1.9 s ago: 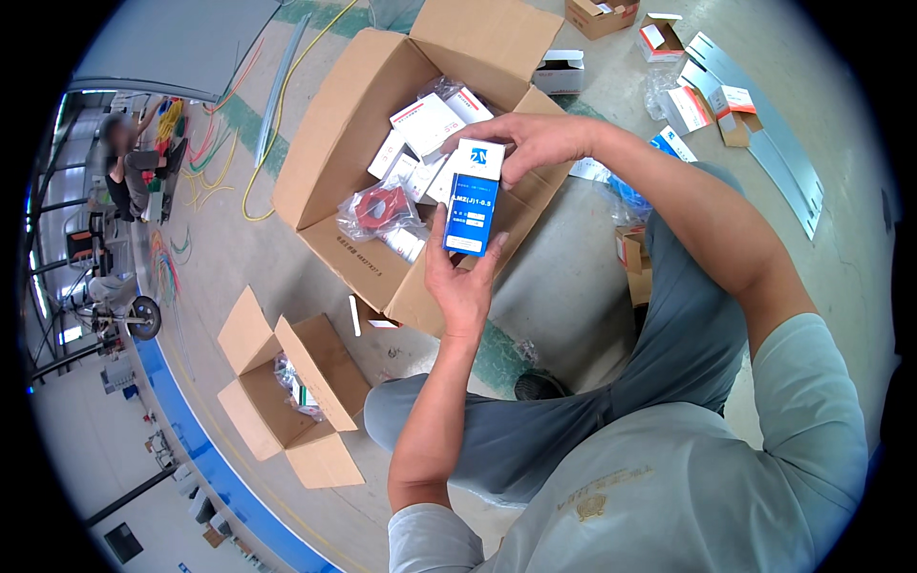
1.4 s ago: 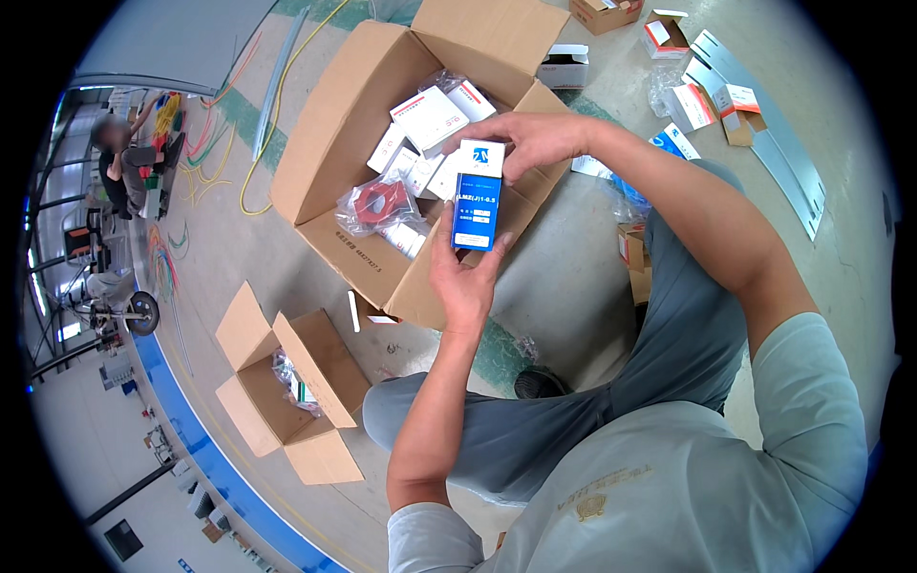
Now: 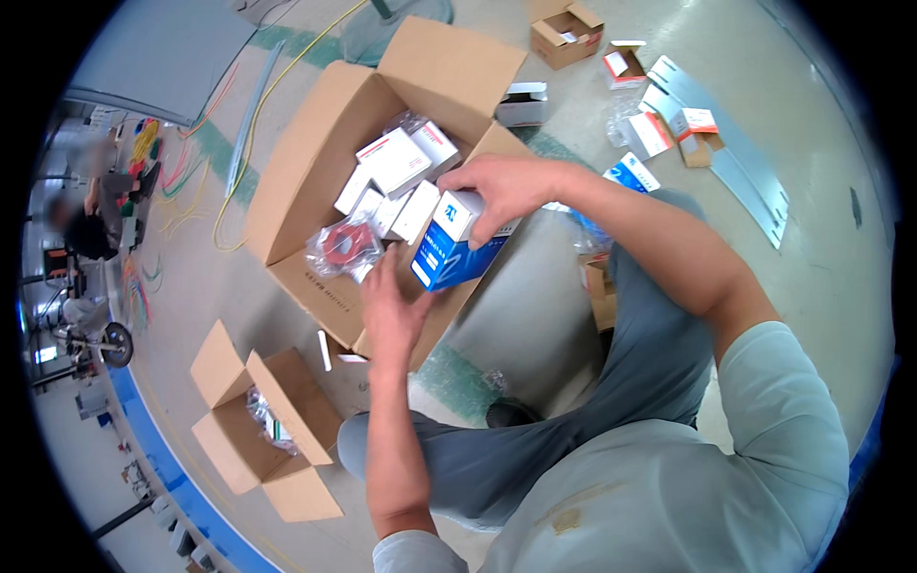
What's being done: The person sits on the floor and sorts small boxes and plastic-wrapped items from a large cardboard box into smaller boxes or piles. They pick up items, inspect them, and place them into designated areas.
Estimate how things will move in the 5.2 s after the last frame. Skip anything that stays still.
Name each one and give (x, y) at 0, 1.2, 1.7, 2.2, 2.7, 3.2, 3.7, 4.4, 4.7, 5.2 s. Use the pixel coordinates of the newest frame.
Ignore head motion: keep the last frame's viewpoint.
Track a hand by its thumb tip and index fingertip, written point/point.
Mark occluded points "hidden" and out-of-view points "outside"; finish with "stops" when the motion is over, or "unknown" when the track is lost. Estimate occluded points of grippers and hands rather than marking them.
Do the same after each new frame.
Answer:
blue and white product box: (458, 244) (577, 178) (521, 139) stops
large cardboard box: (387, 193) (387, 170) (374, 183) (362, 203) (365, 210) (368, 207) (372, 205) stops
left hand: (437, 289)/(392, 247) (428, 277)/(408, 268) (438, 276)/(418, 273) (452, 274)/(435, 274) (457, 272)/(438, 265) (453, 256)/(438, 260) (405, 262)/(380, 228) (340, 235)/(327, 227) (360, 255)/(338, 239) (314, 240)/(319, 230)
right hand: (482, 239)/(449, 200) (559, 164)/(564, 141) (493, 208)/(483, 177) (474, 235)/(455, 209) (470, 235)/(461, 209) (473, 237)/(461, 210) (469, 238)/(459, 211) stops

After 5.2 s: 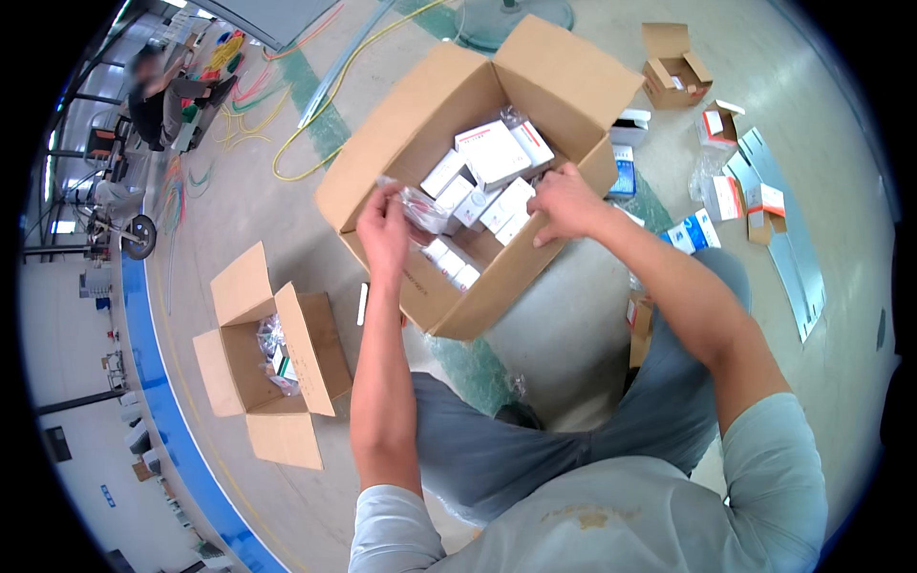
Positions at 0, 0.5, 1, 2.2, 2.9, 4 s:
large cardboard box: (467, 179) (475, 184) (475, 184) (497, 217) stops
red ring-shaped transformer: (421, 212) (465, 220) (484, 245) (576, 222) stops
clear plastic bag: (415, 206) (467, 213) (475, 229) (540, 208) hidden hidden
white box with red stripe: (491, 152) (491, 152) (491, 152) (491, 152) (509, 193) (486, 335)
left hand: (394, 195)/(402, 187) (438, 202)/(439, 183) (447, 237)/(450, 230) (486, 346)/(481, 331) (523, 390)/(518, 344) (454, 340)/(463, 319)
right hand: (539, 244)/(538, 213) (500, 245)/(504, 202) (473, 226)/(479, 216) (567, 189)/(557, 170) (536, 225)/(498, 164) (501, 286)/(464, 264)

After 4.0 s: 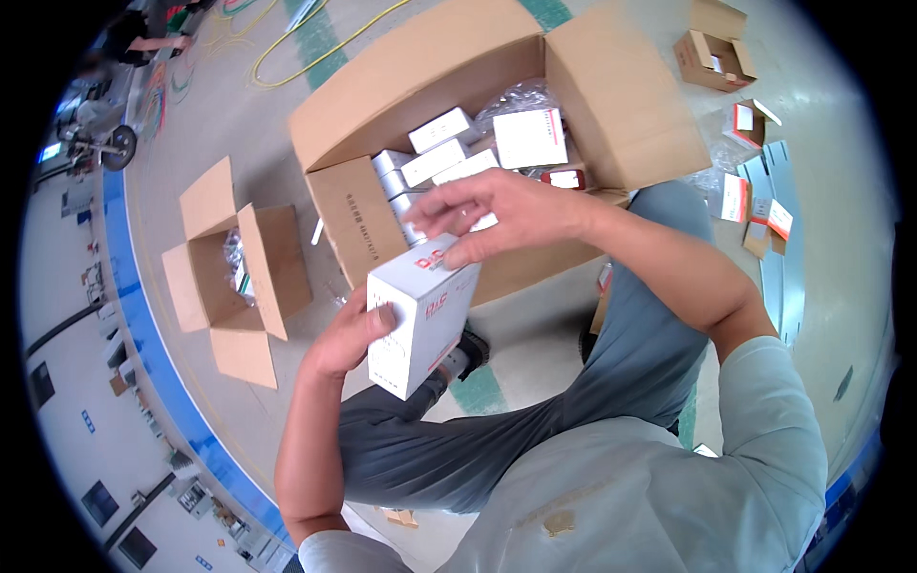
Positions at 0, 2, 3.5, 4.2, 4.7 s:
white box with red stripe: (423, 312) (394, 237) (457, 342) (536, 365) (536, 365)
red ring-shaped transformer: hidden (397, 222) (465, 178) (429, 215) (427, 214)
clear plastic bag: hidden (413, 205) (454, 183) (424, 207) (427, 214)
white paper slip: hidden hidden (470, 173) (447, 215) (461, 230)
left hand: (387, 318)/(412, 273) (428, 284)/(342, 174) (460, 357)/(416, 267) (397, 227)/(402, 226) (435, 235)/(407, 199)
right hand: (448, 260)/(413, 224) (450, 193)/(411, 180) (458, 134)/(452, 138) (436, 162)/(423, 187) (439, 173)/(422, 198)

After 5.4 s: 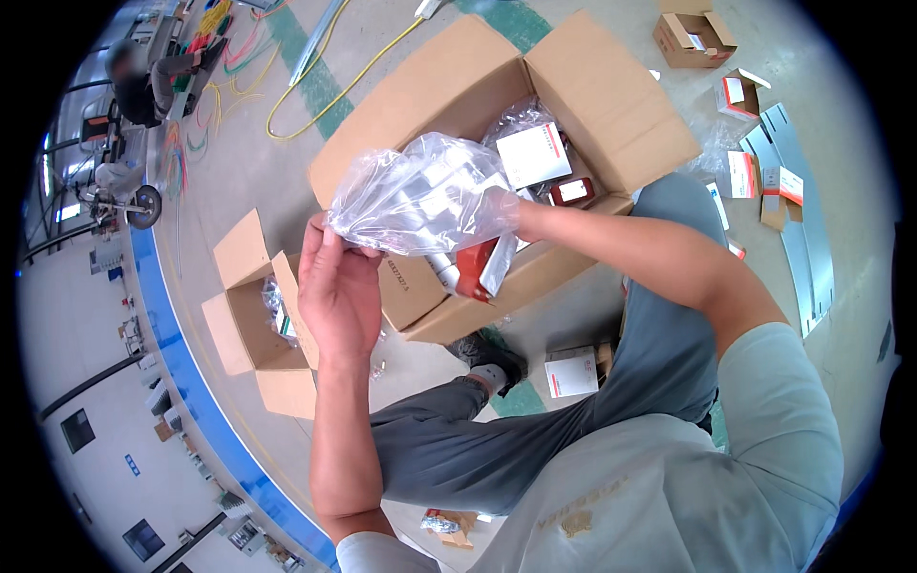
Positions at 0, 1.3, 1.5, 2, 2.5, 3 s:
red ring-shaped transformer: (476, 268) (467, 251) stops
clear plastic bag: (423, 196) (519, 330) stops
white paper slip: (499, 264) (461, 211) hidden hidden hidden hidden
left hand: (330, 228)/(350, 213) (507, 404)/(493, 381) (516, 428)/(499, 400) (522, 424)/(511, 388) (524, 430)/(518, 386) (521, 427)/(520, 378)
right hand: (453, 182)/(449, 211) (490, 223)/(495, 215) (514, 291)/(525, 280) (547, 182)/(550, 118) (550, 134)/(538, 113) (499, 228)/(496, 214)

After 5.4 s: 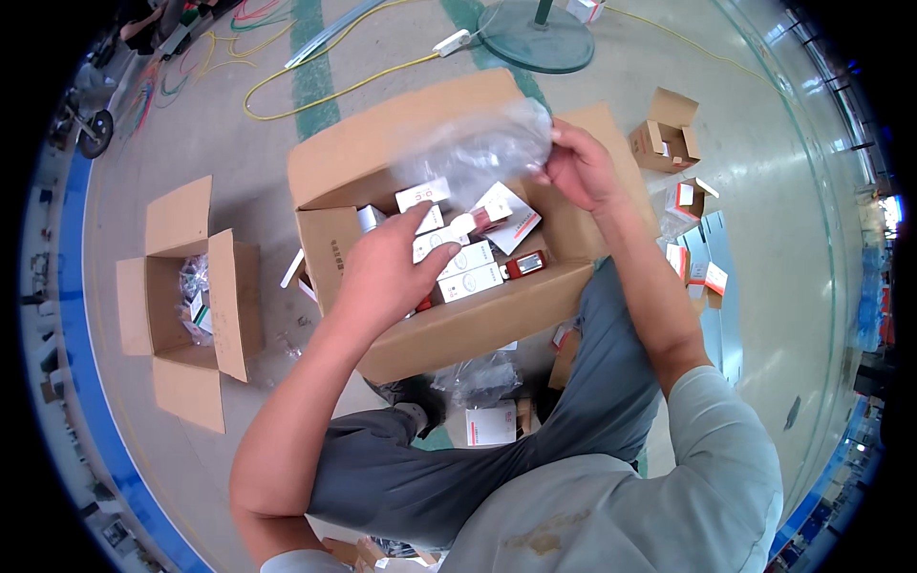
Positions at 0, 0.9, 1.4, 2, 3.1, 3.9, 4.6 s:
clear plastic bag: (480, 150) (463, 376) (463, 376) hidden hidden hidden hidden
red ring-shaped transformer: (484, 218) (516, 245) stops
clear plastic bag: hidden (474, 205) (471, 203) (467, 388) hidden hidden hidden
red ring-shaped transformer: hidden hidden (476, 213) (470, 195) stops
white box with red stripe: (509, 218) (509, 218) (509, 218) (509, 218) (444, 259) (417, 271) (393, 275)
left hand: (444, 248)/(425, 209) (409, 358)/(398, 324) (414, 365)/(405, 323) (415, 346)/(398, 318) (465, 305)/(416, 187) (426, 325)/(420, 211) (410, 324)/(373, 216)
right hand: (553, 127)/(520, 122) (487, 201)/(497, 195) (485, 200)/(486, 193) (510, 388)/(497, 375) (426, 248)/(416, 237) (441, 268)/(418, 203) (442, 243)/(429, 226)

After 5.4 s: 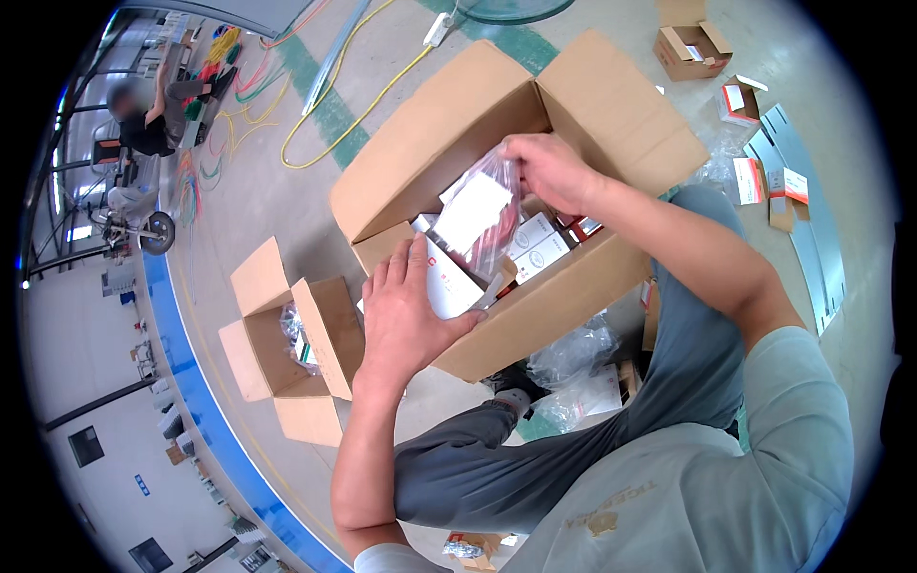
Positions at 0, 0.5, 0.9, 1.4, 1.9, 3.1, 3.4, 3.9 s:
white box with red stripe: (451, 284) (538, 366) stops
red ring-shaped transformer: (484, 222) (497, 227) (482, 243) (488, 238) (481, 196) (545, 168) stops
clear plastic bag: (480, 212) (497, 230) (474, 246) (494, 228) (494, 177) (593, 383) (583, 395) (583, 395)
left hand: (466, 313)/(416, 236) (492, 257)/(504, 259) (450, 247)/(464, 275) (460, 229)/(455, 216) (510, 213)/(488, 156) (495, 331)/(491, 319) (480, 338)/(470, 305) (452, 354)/(437, 318)
right hand: (503, 148)/(494, 160) (500, 162)/(495, 168) (480, 196)/(466, 203) (488, 198)/(476, 203) (512, 173)/(493, 183) (548, 374)/(545, 355) (490, 199)/(475, 189) (483, 187)/(477, 181)

